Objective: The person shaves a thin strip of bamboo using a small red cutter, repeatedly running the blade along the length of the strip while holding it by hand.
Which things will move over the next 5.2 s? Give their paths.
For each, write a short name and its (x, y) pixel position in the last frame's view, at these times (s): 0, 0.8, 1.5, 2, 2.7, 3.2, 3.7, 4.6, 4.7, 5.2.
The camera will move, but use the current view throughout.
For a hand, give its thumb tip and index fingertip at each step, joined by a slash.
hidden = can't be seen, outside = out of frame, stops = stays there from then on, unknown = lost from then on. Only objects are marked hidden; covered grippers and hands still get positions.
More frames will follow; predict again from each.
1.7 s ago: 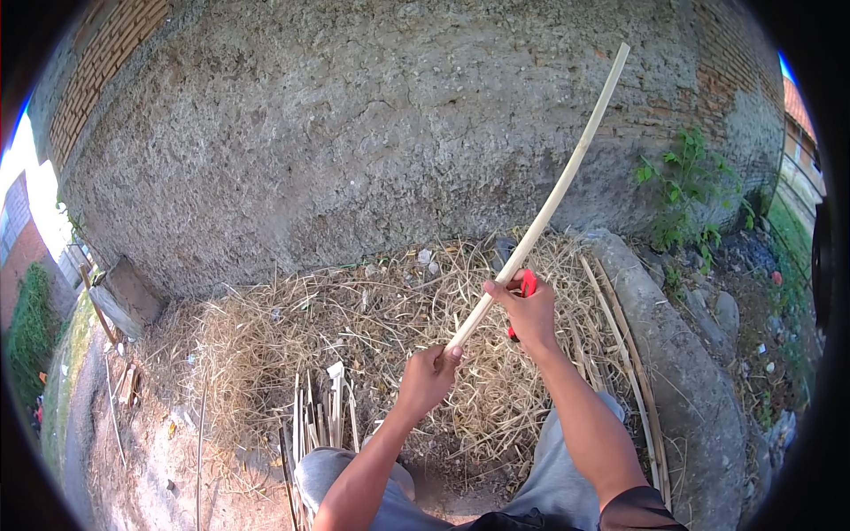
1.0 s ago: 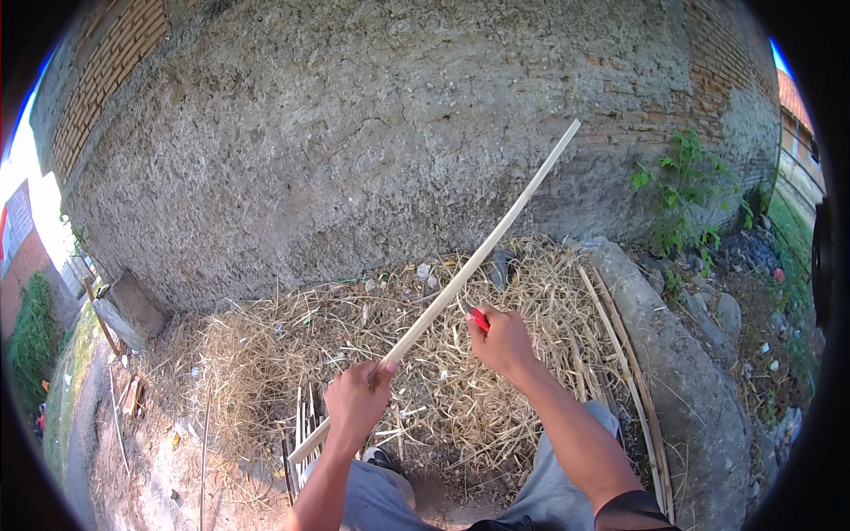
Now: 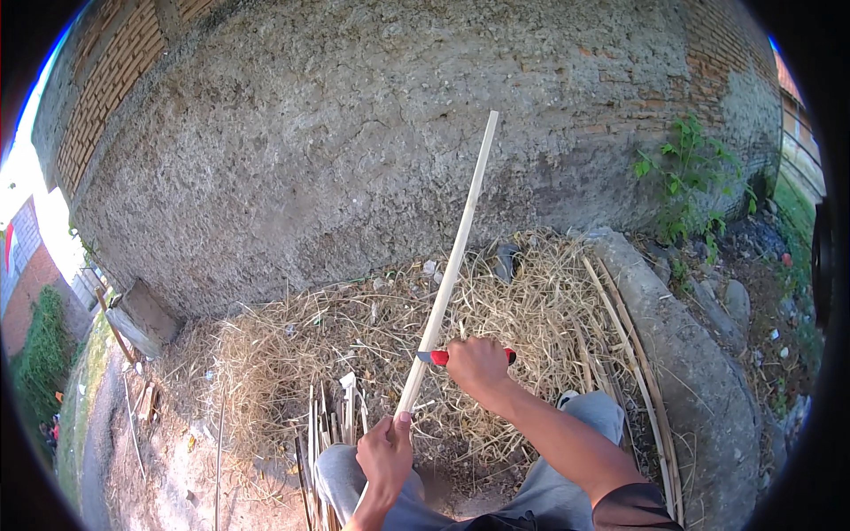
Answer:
long thin bamboo strip: (438, 311) (426, 331) (456, 377) (420, 366) (446, 352) (445, 346) (449, 330) (428, 376) (425, 382) (415, 399)
small red cutter: (465, 357) (460, 351) (509, 304) (500, 303) (502, 322) (494, 327) (483, 330) (469, 359) (466, 360) (460, 365)
left hand: (404, 415)/(396, 444) (401, 433)/(394, 455) (386, 507)/(382, 519) (354, 468)/(354, 474) (350, 460)/(346, 450) (379, 453)/(366, 434) (431, 384)/(408, 361) (415, 414)/(423, 427) (416, 419)/(423, 431) (410, 441)/(412, 455)
right hand: (458, 355)/(461, 360) (452, 354)/(455, 355) (502, 304)/(502, 307) (469, 307)/(483, 310) (469, 308)/(472, 314) (461, 313)/(465, 317) (447, 324)/(453, 327) (464, 359)/(470, 360) (460, 361)/(467, 362) (454, 363)/(456, 366)

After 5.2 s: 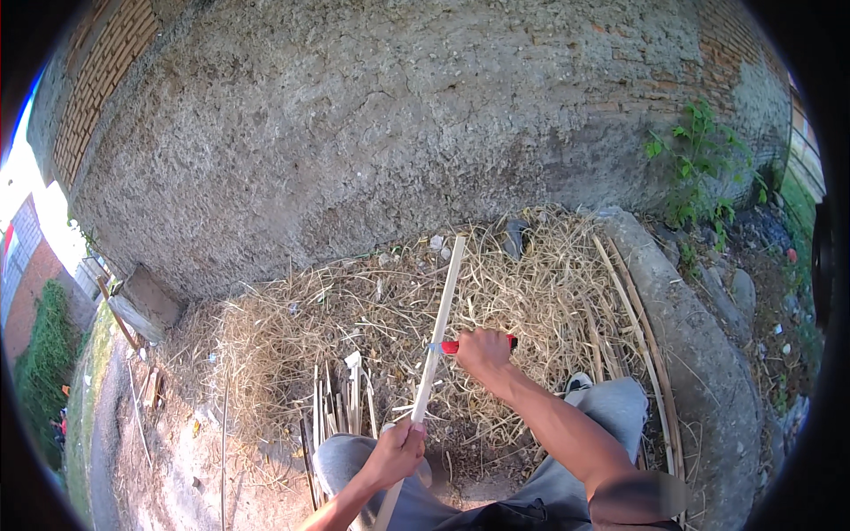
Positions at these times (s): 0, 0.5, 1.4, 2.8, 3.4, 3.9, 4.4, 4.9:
long thin bamboo strip: (426, 382) (419, 409) (425, 389) (432, 428) (404, 420) (447, 360) (454, 376) (452, 365)
small red cutter: (471, 345) (513, 308) (465, 381) (496, 340) (484, 332) (495, 325) (500, 325) (498, 317)
left hand: (421, 428)/(423, 442) (387, 488)/(388, 491) (410, 426)/(416, 451) (404, 514)/(402, 503) (375, 493)/(389, 508) (425, 395)/(443, 412) (434, 404)/(452, 416) (440, 371)/(447, 390)
right hand: (466, 344)/(467, 347) (505, 313)/(509, 316) (459, 385)/(465, 384) (492, 338)/(491, 344) (484, 343)/(493, 346) (489, 332)/(501, 335) (470, 314)/(475, 331) (480, 321)/(491, 334)

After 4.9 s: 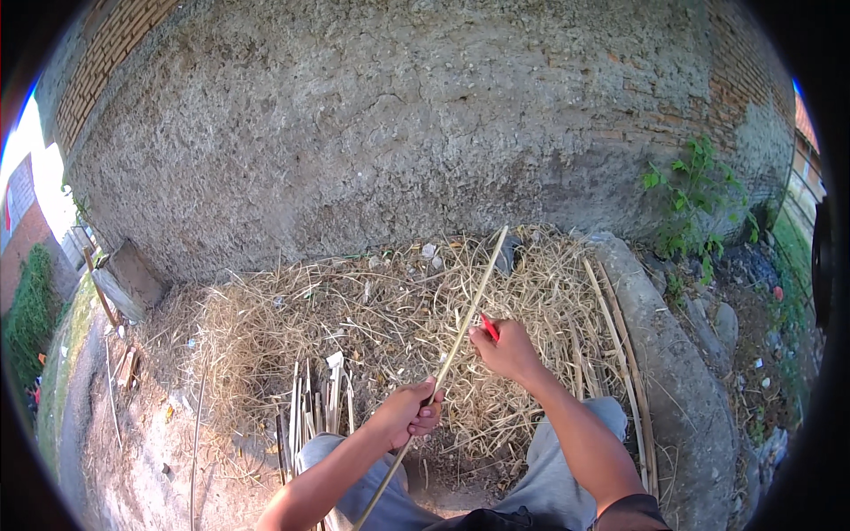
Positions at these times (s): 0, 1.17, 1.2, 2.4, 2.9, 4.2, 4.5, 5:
long thin bamboo strip: (442, 374) (441, 390) (440, 391) (412, 430) (426, 398) (434, 383) stops
small red cutter: (491, 331) (487, 350) (487, 350) (534, 339) (477, 360) (469, 354) (465, 367) (459, 375)
left hand: (430, 380)/(436, 399) (429, 399)/(434, 419) (428, 401)/(432, 421) (379, 458)/(379, 478) (414, 405)/(413, 427) (425, 389)/(426, 415) stops
right hand: (473, 333)/(483, 347) (485, 348)/(484, 354) (485, 346)/(485, 352) (526, 340)/(532, 341) (471, 364)/(476, 367) (463, 359)/(471, 364) (464, 365)/(473, 363) (463, 382)/(475, 389)

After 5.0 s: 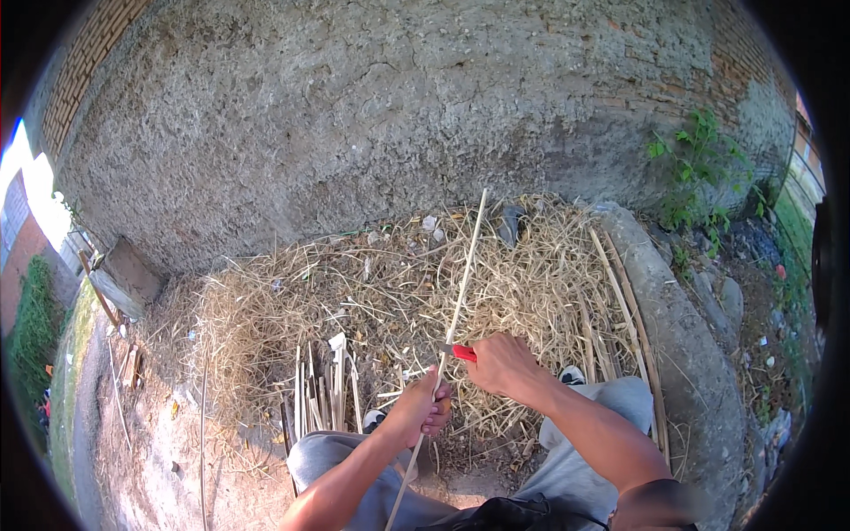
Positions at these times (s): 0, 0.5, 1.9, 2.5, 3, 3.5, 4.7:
long thin bamboo strip: (442, 365) (436, 376) (422, 426) (388, 435) (417, 360) (430, 308) (403, 302)
small red cutter: (470, 354) (479, 356) (502, 337) (508, 336) (560, 283) (572, 275) (555, 271)
left hand: (434, 367)/(438, 398) (429, 377)/(435, 410) (383, 501)/(377, 491) (343, 492)/(348, 517) (366, 398)/(378, 427) (400, 348)/(393, 340) (373, 320)/(373, 308)
right hand: (474, 362)/(487, 369) (472, 356)/(478, 363) (496, 334)/(497, 341) (507, 338)/(507, 340) (533, 256)/(530, 273) (556, 238)/(556, 252) (536, 233)/(536, 253)

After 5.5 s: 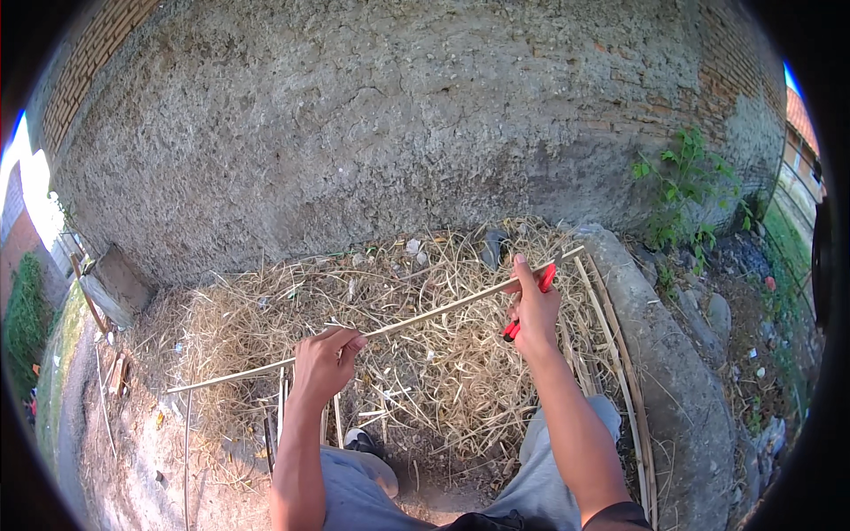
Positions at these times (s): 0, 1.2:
small red cutter: (533, 297) (521, 284)
left hand: (362, 339)/(357, 337) (367, 358)/(362, 346)
right hand: (520, 258)/(518, 278) (511, 278)/(500, 285)

